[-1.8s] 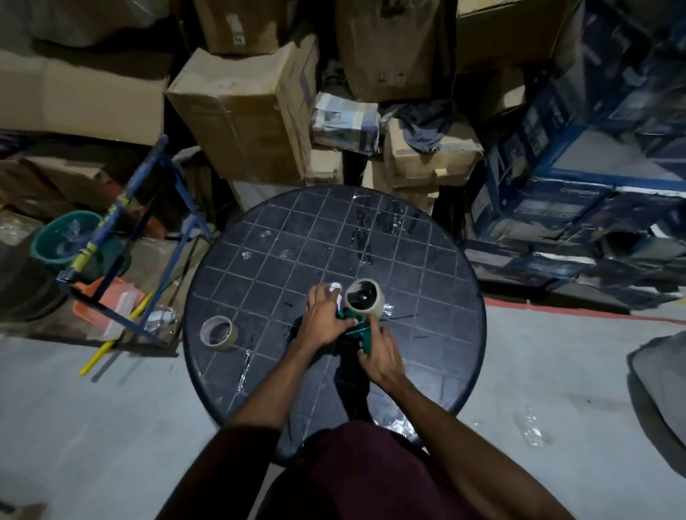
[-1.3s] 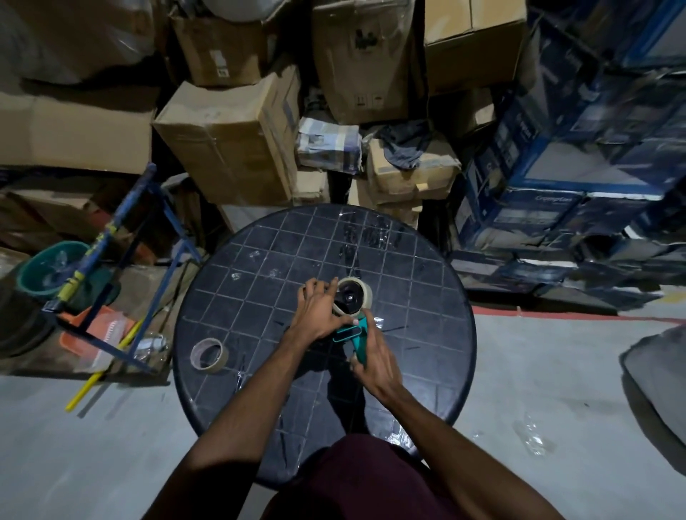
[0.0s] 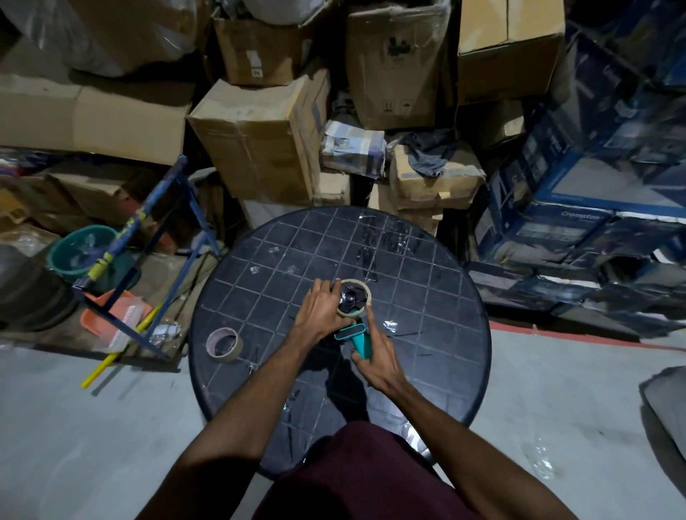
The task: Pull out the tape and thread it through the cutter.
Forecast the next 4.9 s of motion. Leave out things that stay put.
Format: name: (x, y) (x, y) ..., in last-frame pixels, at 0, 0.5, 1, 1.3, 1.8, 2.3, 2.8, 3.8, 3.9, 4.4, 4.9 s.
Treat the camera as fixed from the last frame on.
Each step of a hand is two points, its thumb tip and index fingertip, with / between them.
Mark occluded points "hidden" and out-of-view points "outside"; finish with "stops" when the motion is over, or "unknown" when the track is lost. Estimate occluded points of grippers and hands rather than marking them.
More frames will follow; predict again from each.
teal tape dispenser with tape roll: (349, 317) (349, 315) (347, 318) (346, 321) (344, 325) (344, 327) (342, 329) (337, 326) (338, 327) (339, 326) (351, 322)
left hand: (356, 322)/(335, 281) (354, 317)/(334, 287) (342, 317)/(335, 282) (348, 321)/(330, 292) (348, 327)/(332, 303) (351, 331)/(332, 303) (344, 331)/(328, 304) (341, 330)/(326, 294) (339, 331)/(326, 301) (345, 332)/(327, 302) (352, 322)/(333, 306)
right hand: (354, 350)/(370, 301) (355, 347)/(369, 299) (354, 348)/(367, 300) (355, 354)/(366, 303) (352, 358)/(364, 308) (352, 361)/(364, 310) (351, 361)/(363, 311) (346, 359)/(358, 308) (347, 360)/(359, 309) (351, 360)/(357, 309) (358, 353)/(368, 305)

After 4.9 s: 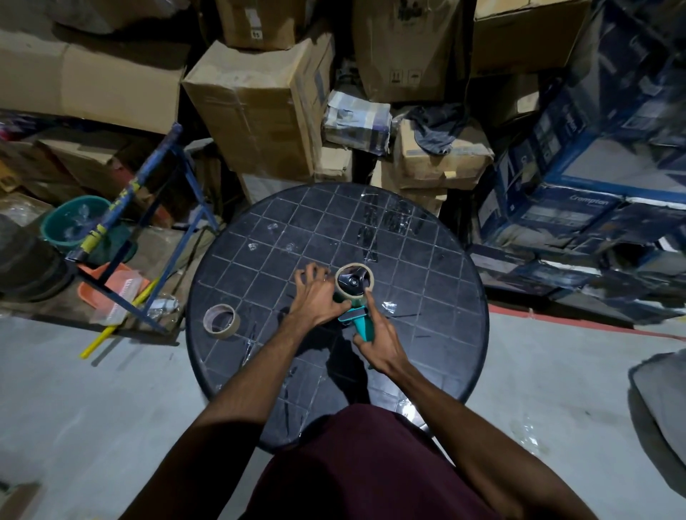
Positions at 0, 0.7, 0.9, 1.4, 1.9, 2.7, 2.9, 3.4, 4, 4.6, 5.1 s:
teal tape dispenser with tape roll: (350, 302) (350, 299) (349, 299) (350, 300) (348, 299) (347, 306) (347, 307) (342, 304) (342, 312) (338, 346) (347, 324)
left hand: (351, 302)/(332, 285) (348, 301)/(334, 299) (340, 299)/(332, 299) (348, 300)/(333, 302) (339, 297)/(334, 299) (332, 308)/(330, 310) (342, 312)/(337, 315) (340, 311)/(337, 302) (332, 326)/(330, 330) (325, 337)/(319, 334) (333, 330)/(323, 326)
right hand: (356, 334)/(368, 286) (355, 330)/(368, 284) (354, 332)/(365, 286) (354, 330)/(366, 285) (351, 330)/(366, 284) (339, 331)/(367, 313) (342, 329)/(368, 313) (351, 331)/(364, 317) (349, 335)/(367, 319) (342, 365)/(352, 357) (349, 342)/(367, 334)

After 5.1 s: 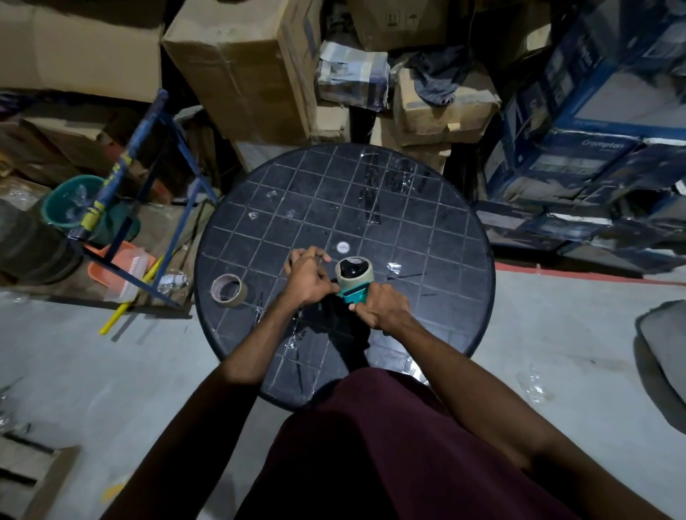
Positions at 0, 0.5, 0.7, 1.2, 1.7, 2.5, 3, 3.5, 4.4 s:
teal tape dispenser with tape roll: (352, 285) (353, 284) (354, 287) (353, 287) (352, 264) (349, 267) (342, 277) (358, 268) (344, 277)
left hand: (339, 291)/(328, 288) (328, 295)/(321, 296) (323, 298)/(316, 296) (326, 270)/(321, 275) (325, 253)/(325, 254) (331, 242)/(335, 225) (329, 242)/(328, 226) (348, 290)/(351, 301) (342, 296)/(353, 305)
right hand: (355, 302)/(373, 294) (354, 297)/(366, 297) (359, 296)/(367, 303) (353, 292)/(367, 304) (355, 275)/(358, 283) (351, 277)/(356, 299) (344, 281)/(348, 310) (360, 263)/(360, 286) (362, 292)/(360, 286)

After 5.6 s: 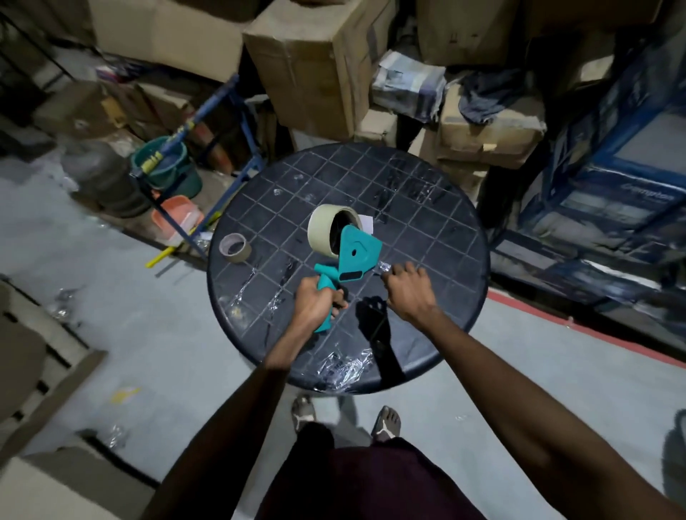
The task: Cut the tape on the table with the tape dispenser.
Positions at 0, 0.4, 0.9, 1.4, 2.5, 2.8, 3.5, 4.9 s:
teal tape dispenser with tape roll: (345, 252) (356, 278) (329, 356) (324, 372) (374, 381) (376, 381) (353, 422) (316, 416)
left hand: (335, 304)/(338, 296) (344, 337)/(345, 326) (320, 423)/(323, 406) (318, 450)/(315, 438) (376, 429)/(369, 423) (376, 414)/(360, 407) (343, 466)/(329, 457) (315, 448)/(299, 448)
right hand: (390, 296)/(390, 282) (385, 295)/(368, 309) (367, 366)/(357, 364) (365, 360)/(362, 361) (396, 355)/(391, 347) (404, 368)/(396, 355) (400, 376)/(389, 360) (371, 405)/(353, 364)

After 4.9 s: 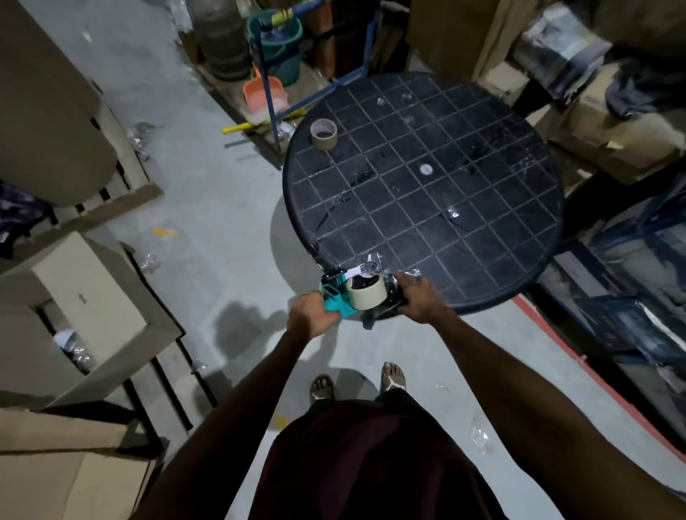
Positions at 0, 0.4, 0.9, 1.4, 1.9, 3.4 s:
teal tape dispenser with tape roll: (350, 293) (348, 251) (361, 224) (380, 164) (411, 133) (432, 154)
left hand: (340, 314)/(325, 310) (340, 285)/(325, 270) (344, 255)/(343, 261) (368, 199)/(366, 192) (400, 166)/(400, 162) (414, 167)/(413, 162)
right hand: (396, 310)/(394, 272) (375, 273)/(388, 232) (398, 242)/(409, 197) (406, 185)/(422, 141) (429, 151)/(450, 124) (438, 171)/(455, 160)

